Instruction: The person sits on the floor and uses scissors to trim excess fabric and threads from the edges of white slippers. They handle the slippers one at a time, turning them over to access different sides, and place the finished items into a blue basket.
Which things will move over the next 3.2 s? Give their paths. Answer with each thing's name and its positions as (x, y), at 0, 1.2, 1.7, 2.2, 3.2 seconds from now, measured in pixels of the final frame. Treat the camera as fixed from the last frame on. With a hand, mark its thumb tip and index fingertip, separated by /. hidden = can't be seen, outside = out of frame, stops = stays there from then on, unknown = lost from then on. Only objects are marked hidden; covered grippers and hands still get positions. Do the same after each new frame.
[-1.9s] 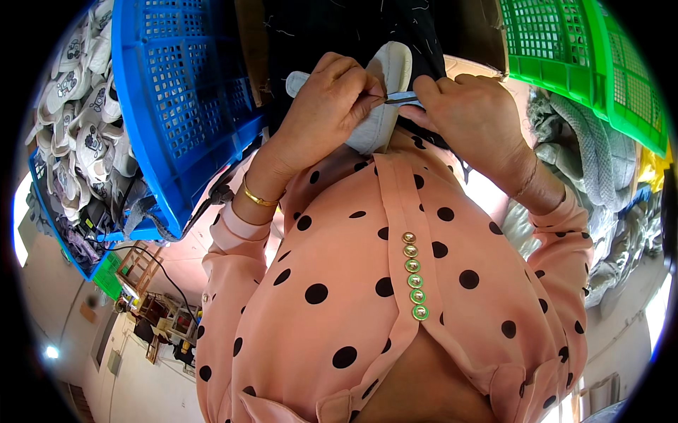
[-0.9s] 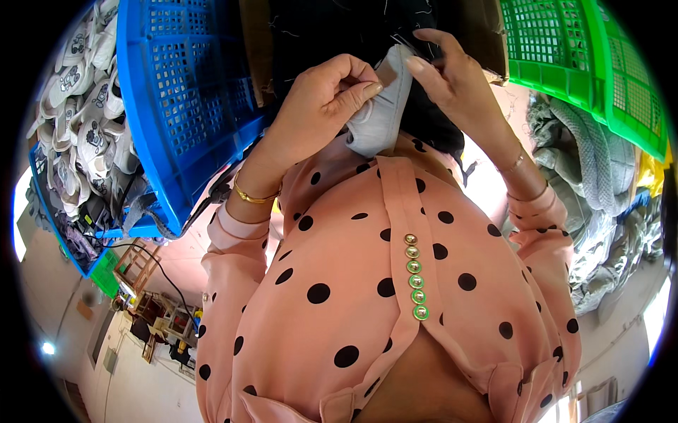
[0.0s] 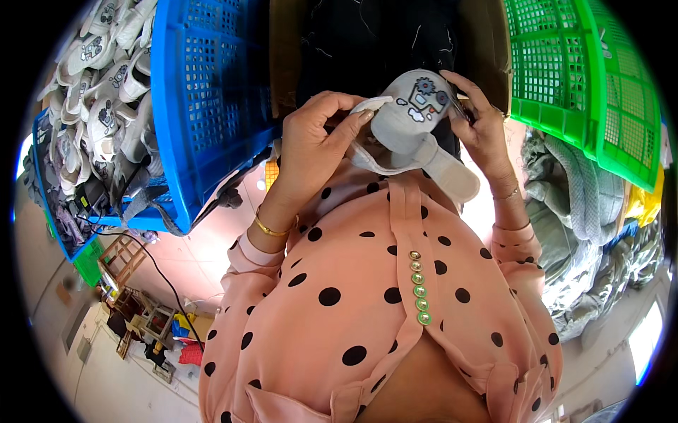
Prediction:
white slipper with cartoon print and strap: (403, 122) (394, 156) stops
small metal thread snips: (462, 108) (414, 137) (411, 137) (429, 111) (416, 105)
left hand: (365, 117)/(365, 105) (376, 138)/(381, 133) (376, 140)/(381, 134) (376, 139)/(383, 133) (370, 134)/(376, 128)
right hand: (447, 110)/(448, 75) (410, 152)/(440, 142) (408, 151)/(436, 141) (411, 134)/(423, 124) (406, 122)/(431, 107)

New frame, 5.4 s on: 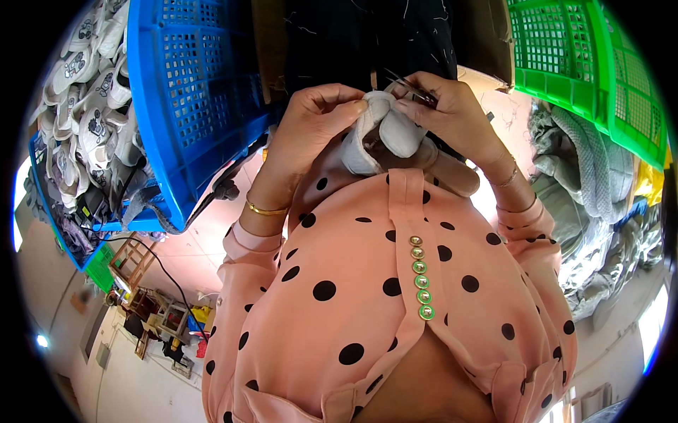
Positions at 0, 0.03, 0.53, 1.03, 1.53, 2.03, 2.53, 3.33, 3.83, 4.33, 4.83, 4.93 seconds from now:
white slipper with cartoon print and strap: (386, 129) (386, 129) (387, 126) (387, 125) (385, 128) (385, 128) (388, 126) (388, 127) (390, 126) (377, 86) (374, 98) (370, 99)
small metal thread snips: (413, 89) (413, 89) (405, 80) (411, 109) (406, 112) (406, 111) (423, 95) (399, 107) (415, 99) (429, 85) (437, 90) (416, 109)
left hand: (362, 102)/(370, 95) (364, 102)/(371, 94) (349, 75)/(355, 75) (363, 98)/(370, 102) (360, 107)/(368, 106) (360, 107)/(368, 107) (359, 109)/(367, 108) (360, 108)/(369, 107) (378, 134)/(372, 116) (365, 127)/(375, 123) (361, 132)/(366, 130) (360, 132)/(365, 130)
right hand: (404, 99)/(402, 92) (401, 102)/(399, 95) (393, 95)/(397, 90) (404, 123)/(429, 102) (400, 123)/(425, 107) (402, 124)/(423, 105) (410, 103)/(420, 98) (398, 123)/(427, 112) (397, 101)/(397, 93) (403, 112)/(404, 125) (418, 107)/(419, 117) (396, 128)/(400, 135)

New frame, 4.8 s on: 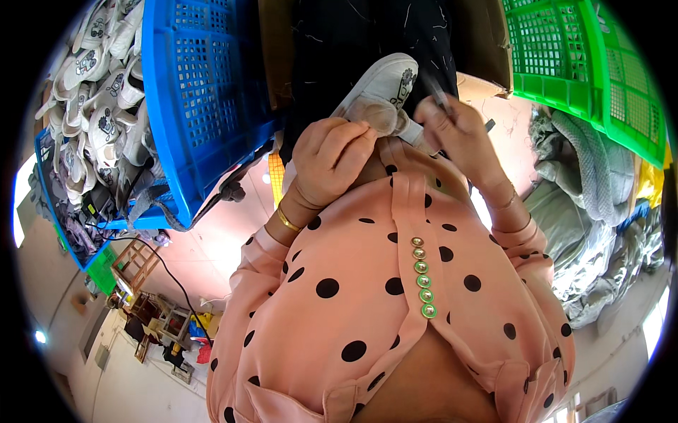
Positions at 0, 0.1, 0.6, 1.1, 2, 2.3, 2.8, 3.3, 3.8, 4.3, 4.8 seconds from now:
small metal thread snips: (436, 94) (417, 112) (438, 93) (403, 115) (402, 113) (401, 113) (399, 113) (401, 114) (401, 111) (394, 102) (404, 101)
left hand: (364, 135)/(369, 133) (363, 135)/(368, 133) (357, 138)/(361, 137) (359, 144)/(363, 135) (348, 93)/(348, 94) (360, 120)/(361, 111) (352, 97)/(355, 102) (361, 113)/(363, 106) (364, 108)/(363, 106) (364, 106)/(362, 103) (381, 132)/(363, 102)
right hand: (418, 111)/(420, 121) (397, 131)/(402, 139) (423, 102)/(420, 111) (388, 121)/(387, 119) (383, 125)/(386, 122) (382, 124)/(386, 121) (383, 124)/(385, 120) (383, 123)/(385, 118) (387, 120)/(401, 112) (398, 112)/(426, 100) (403, 116)/(436, 106)

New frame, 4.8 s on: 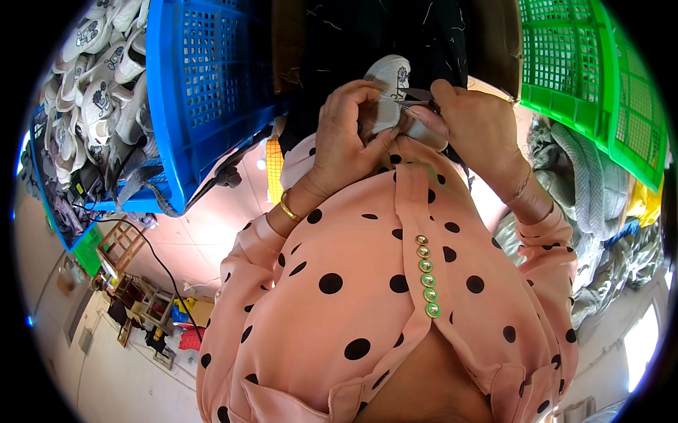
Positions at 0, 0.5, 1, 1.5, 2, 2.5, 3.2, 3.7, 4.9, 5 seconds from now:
small metal thread snips: (418, 98) (419, 102) (418, 98) (416, 107) (423, 104) (414, 106) (410, 103) (410, 105) (380, 86) (394, 73)
left hand: (390, 128)/(376, 95) (397, 134)/(380, 110) (397, 134)/(378, 118) (385, 114)/(385, 102) (382, 108)/(388, 99) (381, 106)/(386, 100) (353, 94)/(357, 82) (355, 104)/(369, 87) (353, 88)/(349, 84) (334, 84)/(333, 83)
right hand: (416, 114)/(450, 108) (415, 120)/(446, 114) (407, 112)/(439, 113) (415, 121)/(447, 117) (417, 121)/(450, 118) (408, 128)/(443, 116) (386, 113)/(396, 113) (390, 113)/(396, 111) (380, 92)/(406, 81) (385, 81)/(408, 76)

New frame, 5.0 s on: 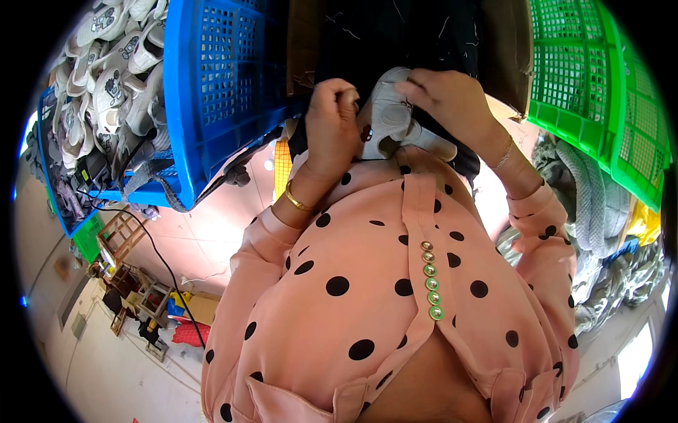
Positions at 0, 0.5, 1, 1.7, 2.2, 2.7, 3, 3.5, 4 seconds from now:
white slipper with cartoon print and strap: (388, 114) (396, 109) (458, 94) (554, 45) (534, 40) (528, 28) (525, 17) outside (440, 49)
small metal thread snips: (408, 85) (429, 73) (556, 107) (615, 189) (594, 158) (606, 112) (601, 90) (531, 60) (469, 101)
left hand: (348, 92)/(348, 90) (387, 126)/(393, 102) (419, 120)/(408, 146) (445, 23)/(439, 6) (495, 15)/outside (456, 30)/outside outside (464, 15)/outside (426, 106)/(440, 88)
right hand: (399, 92)/(421, 88) (414, 79)/(423, 61) (507, 104)/(518, 82) (585, 127)/(626, 129) (567, 116)/(582, 110) (589, 82)/(578, 92) (584, 68)/(574, 76) (506, 45)/(508, 41) (447, 101)/(440, 112)

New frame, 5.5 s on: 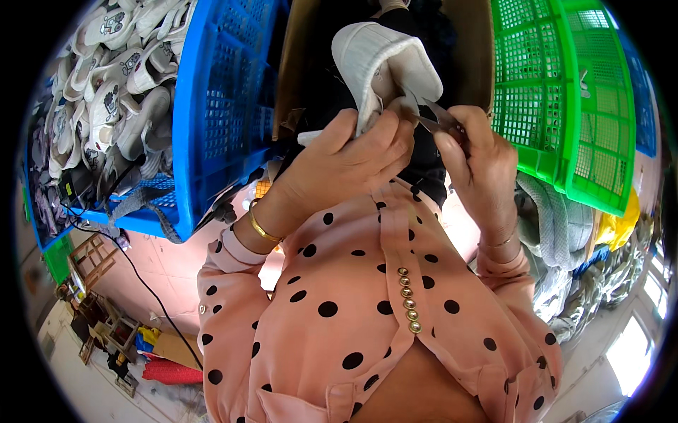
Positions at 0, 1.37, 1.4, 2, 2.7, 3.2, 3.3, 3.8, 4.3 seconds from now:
white slipper with cartoon print and strap: (386, 79) (406, 83) (406, 83) (405, 86) (394, 90) (415, 92) (414, 96) (411, 90) (413, 79)
small metal thread snips: (442, 122) (445, 107) (445, 107) (446, 106) (433, 104) (475, 91) (475, 95) (455, 124) (473, 113)
left hand: (387, 145)/(399, 134) (407, 152)/(418, 144) (407, 153)/(418, 144) (410, 154)/(421, 144) (402, 154)/(414, 147) (419, 167)/(434, 144) (417, 152)/(426, 130) (417, 108)/(417, 99) (374, 90)/(345, 46)
right hand: (434, 129)/(452, 117) (444, 118)/(478, 136) (444, 119)/(478, 137) (439, 114)/(470, 130) (435, 114)/(457, 125) (446, 93)/(443, 103) (448, 94)/(447, 104) (424, 110)/(428, 107) (444, 94)/(450, 92)

